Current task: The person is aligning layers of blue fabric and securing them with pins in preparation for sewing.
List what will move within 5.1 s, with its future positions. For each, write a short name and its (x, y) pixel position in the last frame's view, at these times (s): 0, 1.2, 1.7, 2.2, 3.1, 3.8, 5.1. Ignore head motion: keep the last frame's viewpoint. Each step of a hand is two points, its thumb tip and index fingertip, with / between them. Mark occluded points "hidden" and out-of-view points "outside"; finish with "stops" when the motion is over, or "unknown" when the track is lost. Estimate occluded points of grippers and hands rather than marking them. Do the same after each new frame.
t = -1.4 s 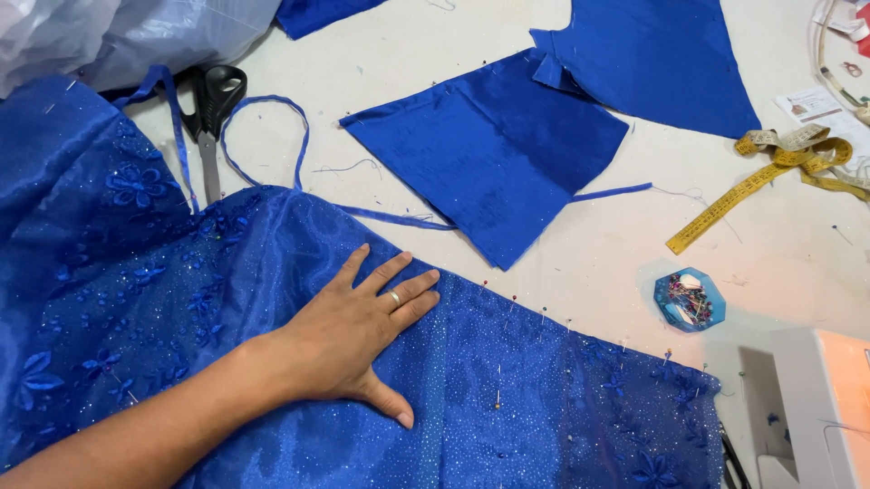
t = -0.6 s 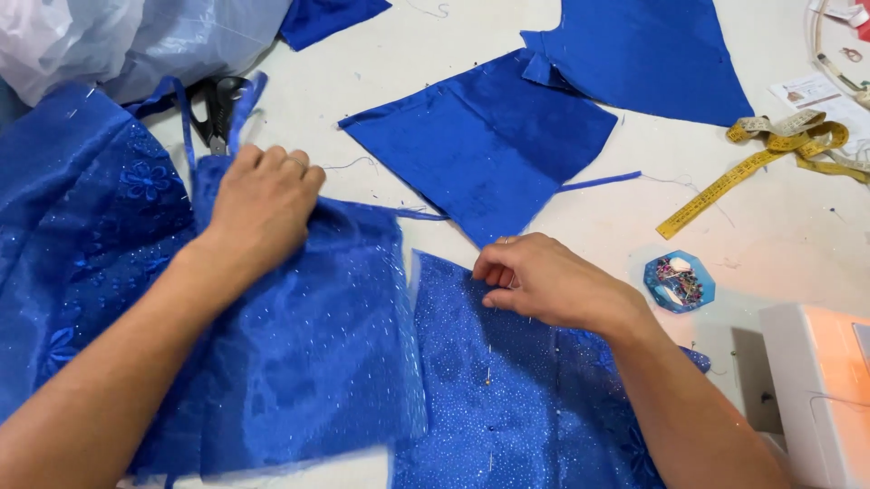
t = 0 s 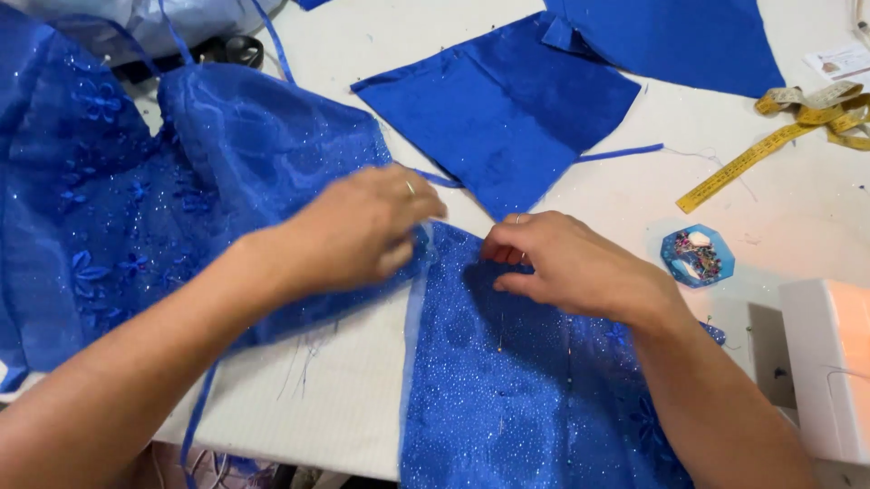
blue embroidered bodice with straps: (170, 211) (189, 220) stops
blue satin panel with glitter tulle overlay: (530, 367) (552, 389) (551, 390) (552, 389) (547, 398) (550, 400) (541, 395)
left hand: (400, 232)/(440, 203) (392, 264)/(414, 215) (419, 240)/(436, 225) (442, 254)/(440, 224) (485, 258)/(496, 242) (481, 271)/(478, 255) (466, 272)/(490, 242)
right hand: (496, 289)/(488, 266) (480, 475)/(491, 474) (594, 413)/(601, 385) outside/(603, 464) (515, 266)/(506, 243) (511, 280)/(514, 258) (537, 250)/(535, 233)

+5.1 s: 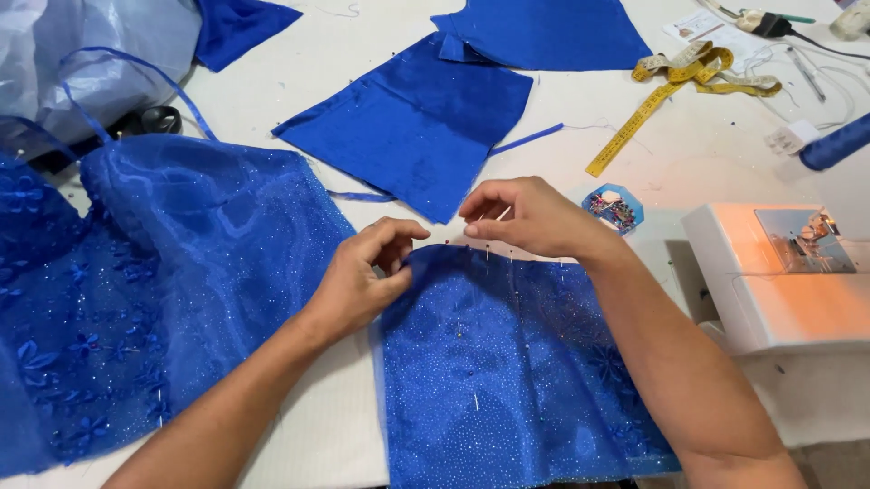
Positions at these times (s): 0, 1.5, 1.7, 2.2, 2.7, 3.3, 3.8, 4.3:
left hand: (411, 271)/(425, 238) (415, 257)/(426, 238) (417, 256)/(426, 240) (414, 256)/(418, 237) (434, 293)/(416, 217) (391, 268)/(410, 224) (393, 274)/(413, 229) (409, 282)/(420, 224)
right hand: (464, 234)/(461, 221) (496, 245)/(496, 247) (500, 236)/(497, 238) (621, 186)/(618, 181) (398, 291)/(435, 273) (477, 243)/(461, 255) (480, 243)/(465, 255) (468, 254)/(465, 248)

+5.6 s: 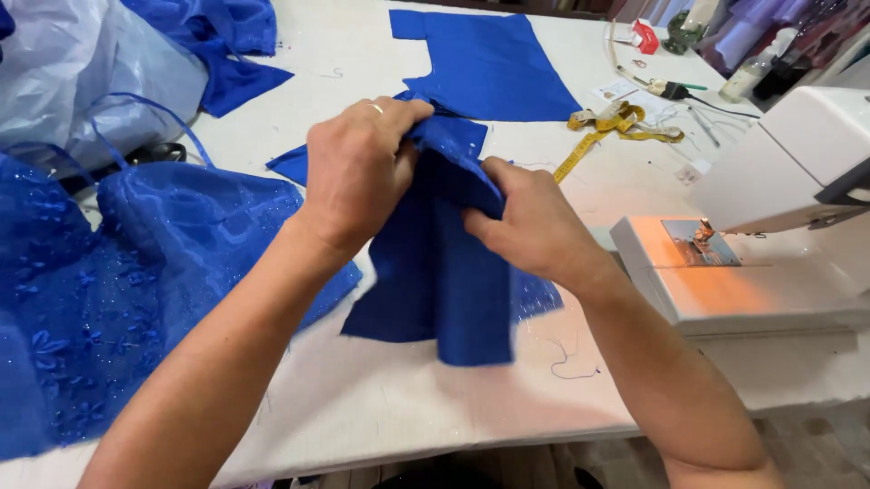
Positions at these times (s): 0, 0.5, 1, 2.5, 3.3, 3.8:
blue satin panel with glitter tulle overlay: (442, 244) (475, 210) (471, 237) (452, 295) (455, 312) (455, 319)
left hand: (411, 142)/(428, 119) (410, 144)/(427, 122) (416, 148)/(432, 133) (477, 232)/(467, 216) (440, 251)/(456, 264) (476, 271)/(475, 268)
right hand: (463, 211)/(480, 198) (493, 142)/(484, 135) (479, 140)/(465, 141) (482, 209)/(488, 195) (487, 251)/(481, 252) (494, 255)/(488, 258)

